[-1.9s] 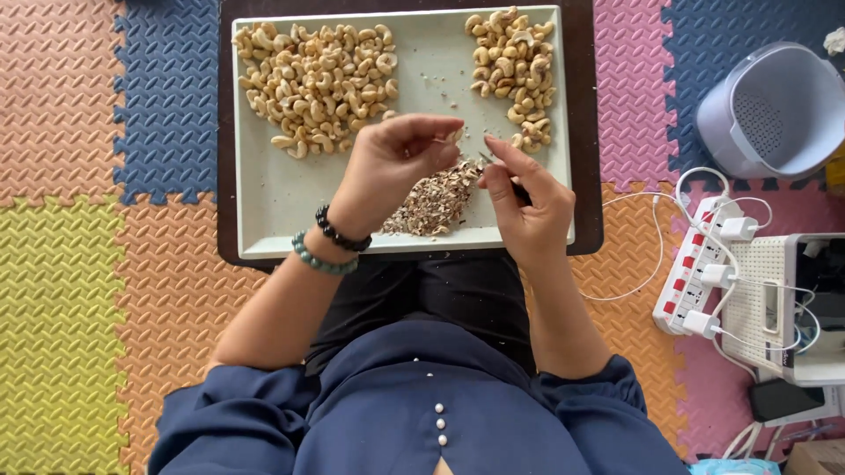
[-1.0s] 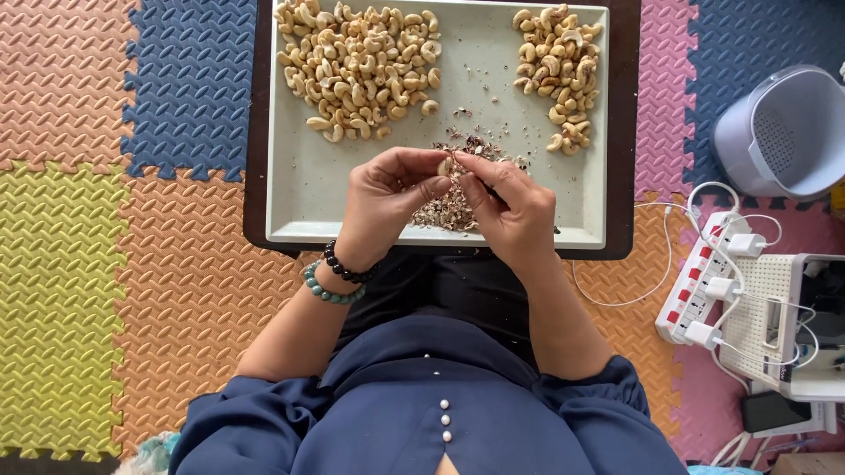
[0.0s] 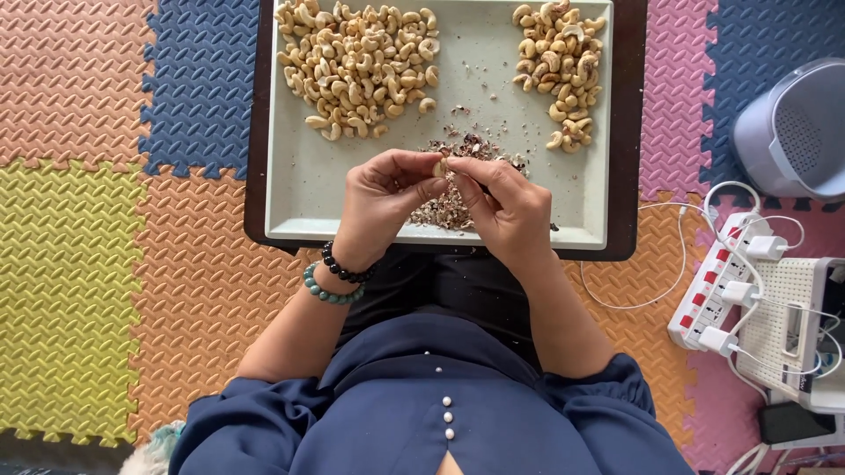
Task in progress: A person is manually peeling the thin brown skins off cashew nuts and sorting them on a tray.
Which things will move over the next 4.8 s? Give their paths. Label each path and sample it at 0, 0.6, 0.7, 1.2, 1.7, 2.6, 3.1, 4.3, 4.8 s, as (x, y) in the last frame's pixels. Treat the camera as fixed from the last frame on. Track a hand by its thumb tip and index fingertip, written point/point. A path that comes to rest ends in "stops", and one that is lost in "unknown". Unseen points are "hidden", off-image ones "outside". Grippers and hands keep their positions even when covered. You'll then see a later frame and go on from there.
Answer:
left hand: (449, 184)/(438, 159) (450, 187)/(437, 162) (445, 183)/(432, 166) (449, 183)/(434, 148) (446, 180)/(442, 147) (452, 182)/(446, 157) (447, 180)/(441, 154) (442, 168)/(437, 147) (442, 169)/(435, 149)

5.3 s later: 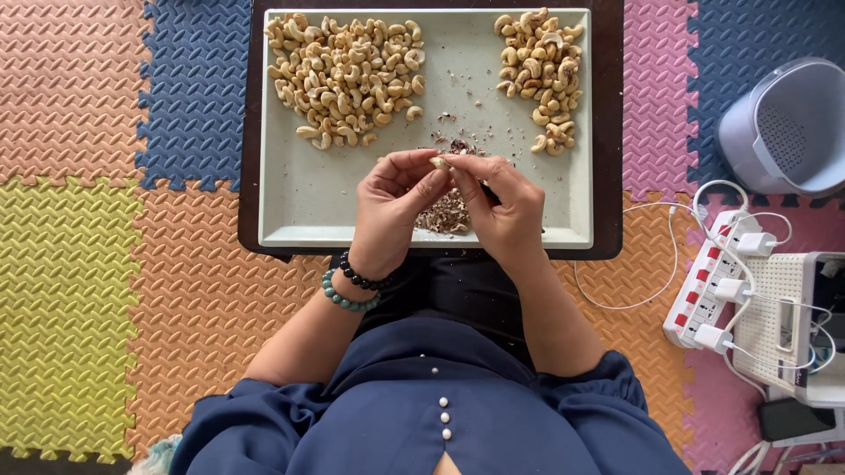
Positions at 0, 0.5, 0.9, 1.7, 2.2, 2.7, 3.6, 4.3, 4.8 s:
small black-handled peeling knife: (487, 193) (485, 197) (487, 194) (484, 203) (485, 196) (481, 201) (485, 199) (559, 187) (565, 176)
left hand: (439, 174)/(433, 155) (439, 176)/(431, 155) (441, 182)/(435, 155) (442, 187)/(435, 157) (441, 188)/(437, 160) (436, 178)/(435, 155) (443, 173)/(435, 154) (481, 68)/(501, 64) (495, 96)/(515, 75)
right hand: (453, 170)/(447, 159) (454, 169)/(446, 161) (456, 170)/(448, 165) (454, 177)/(444, 171) (455, 173)/(447, 167) (451, 178)/(443, 167) (457, 173)/(449, 163) (538, 165)/(538, 147) (544, 158)/(546, 138)

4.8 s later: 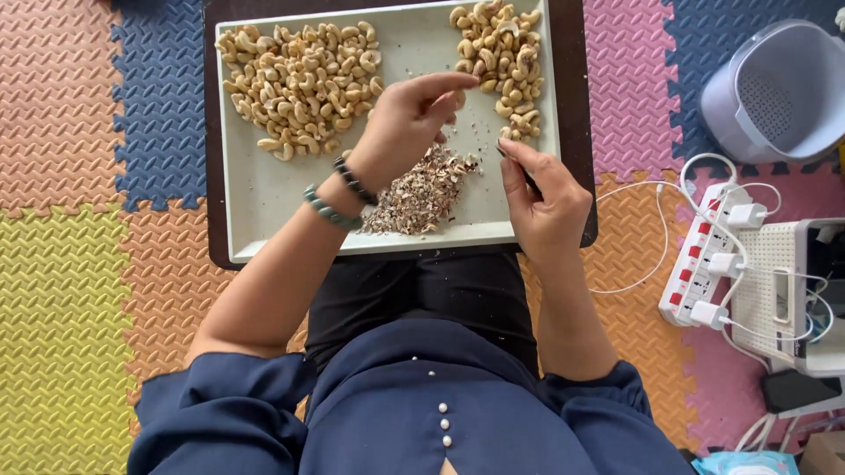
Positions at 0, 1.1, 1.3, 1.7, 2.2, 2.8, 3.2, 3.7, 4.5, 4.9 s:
small black-handled peeling knife: (528, 181) (456, 216) (445, 207) (454, 204) (450, 206) (445, 201) (450, 202) (447, 204) (446, 206) (455, 204)
cashew nut: hidden (413, 188) (413, 188) (411, 184) (409, 187) (407, 181) (411, 182) (404, 174) (403, 181) (403, 181)
left hand: (458, 104)/(476, 81) (417, 204)/(410, 175) (417, 204)/(409, 177) (418, 199)/(409, 174) (422, 203)/(408, 179) (418, 195)/(407, 173) (420, 195)/(410, 176) (391, 175)/(397, 159) stops
right hand: (507, 164)/(507, 143) (419, 202)/(415, 184) (418, 196)/(415, 181) (413, 195)/(409, 171) (414, 192)/(399, 175) (416, 189)/(408, 172) (420, 180)/(403, 167) (412, 192)/(406, 180) (414, 189)/(403, 184) (417, 192)/(412, 179)

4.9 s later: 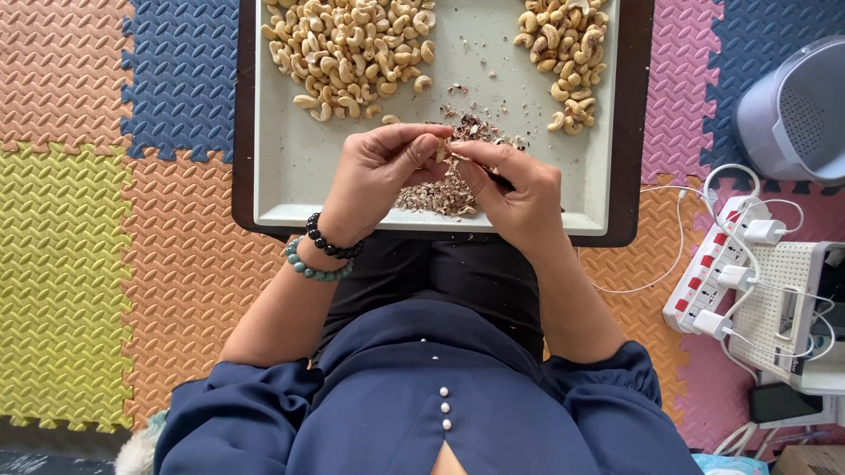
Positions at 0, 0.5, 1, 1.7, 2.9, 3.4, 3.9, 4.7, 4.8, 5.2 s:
small black-handled peeling knife: (499, 179) (489, 177) (496, 173) (503, 171) (492, 178) (492, 179) (488, 178) (486, 175) (482, 174) (492, 177)
left hand: (429, 136)/(441, 128) (430, 135)/(441, 139) (426, 131)/(439, 142) (441, 148)/(448, 131) (443, 154)/(442, 125) (444, 158)/(443, 134) (434, 157)/(439, 135) (434, 152)/(439, 130) (433, 152)/(438, 131) (435, 159)/(440, 134)
right hand: (459, 163)/(455, 149) (455, 164)/(447, 145) (467, 153)/(454, 139) (467, 145)/(459, 132) (456, 161)/(453, 140) (458, 156)/(450, 144) (458, 159)/(448, 142) (455, 159)/(449, 143) (453, 159)/(446, 141) (459, 157)/(454, 145)

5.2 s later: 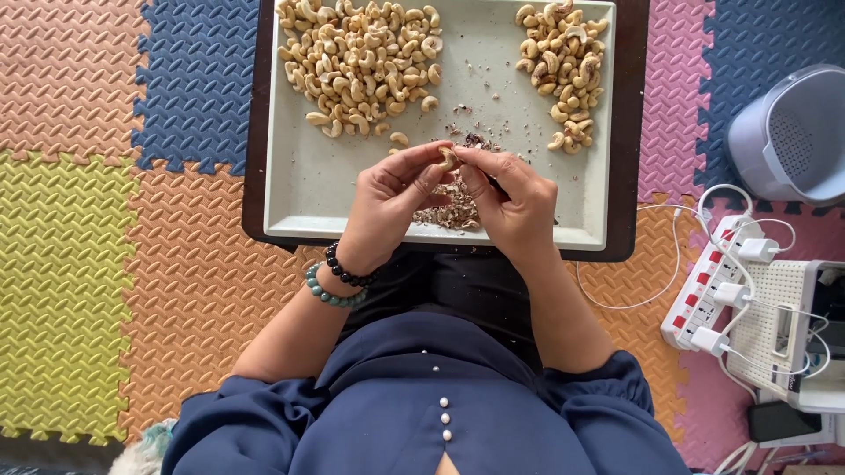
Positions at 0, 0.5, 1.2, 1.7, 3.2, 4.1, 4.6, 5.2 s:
left hand: (440, 168)/(444, 144) (435, 168)/(441, 151) (438, 175)/(446, 157) (438, 177)/(441, 158) (448, 174)/(445, 148) (444, 173)/(443, 145) (441, 169)/(438, 144) (438, 163)/(434, 130)

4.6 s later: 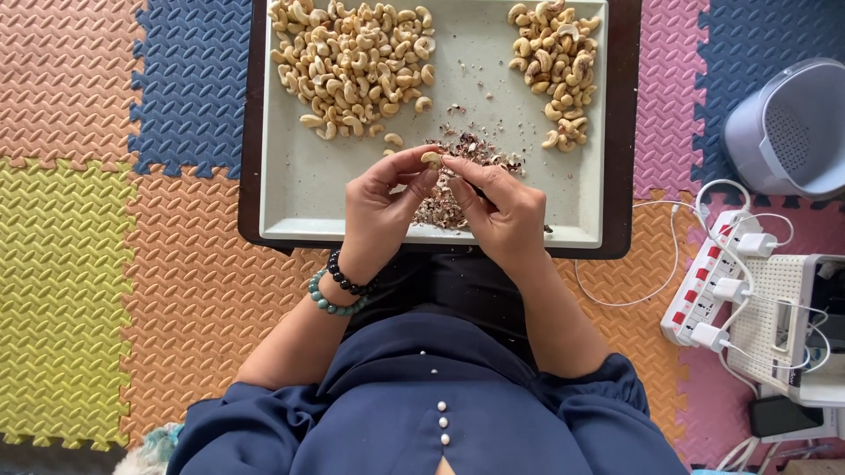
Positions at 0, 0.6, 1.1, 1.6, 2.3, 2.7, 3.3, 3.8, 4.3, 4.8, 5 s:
small black-handled peeling knife: (483, 197) (490, 202) (542, 190) (539, 190) (542, 192) (539, 186) (505, 188) (507, 198) (504, 200) stops
cashew nut: hidden hidden hidden hidden hidden hidden (469, 159) (452, 150) (453, 160) (448, 160) (446, 163)
left hand: (438, 172)/(434, 147) (434, 166)/(430, 133) (478, 66)/(493, 55) (506, 58)/(527, 26) (511, 73)/(519, 69) (508, 89)/(523, 83) (463, 176)/(465, 144) (451, 169)/(449, 132) (454, 179)/(447, 143) (444, 170)/(451, 141) (438, 167)/(446, 147)
right hand: (452, 179)/(446, 164) (455, 178)/(448, 168) (525, 167)/(525, 149) (523, 167)/(524, 152) (526, 169)/(525, 154) (521, 169)/(518, 154) (473, 169)/(466, 150) (469, 177)/(470, 152) (460, 181)/(461, 165) (465, 180)/(457, 170) (465, 182)/(456, 175)

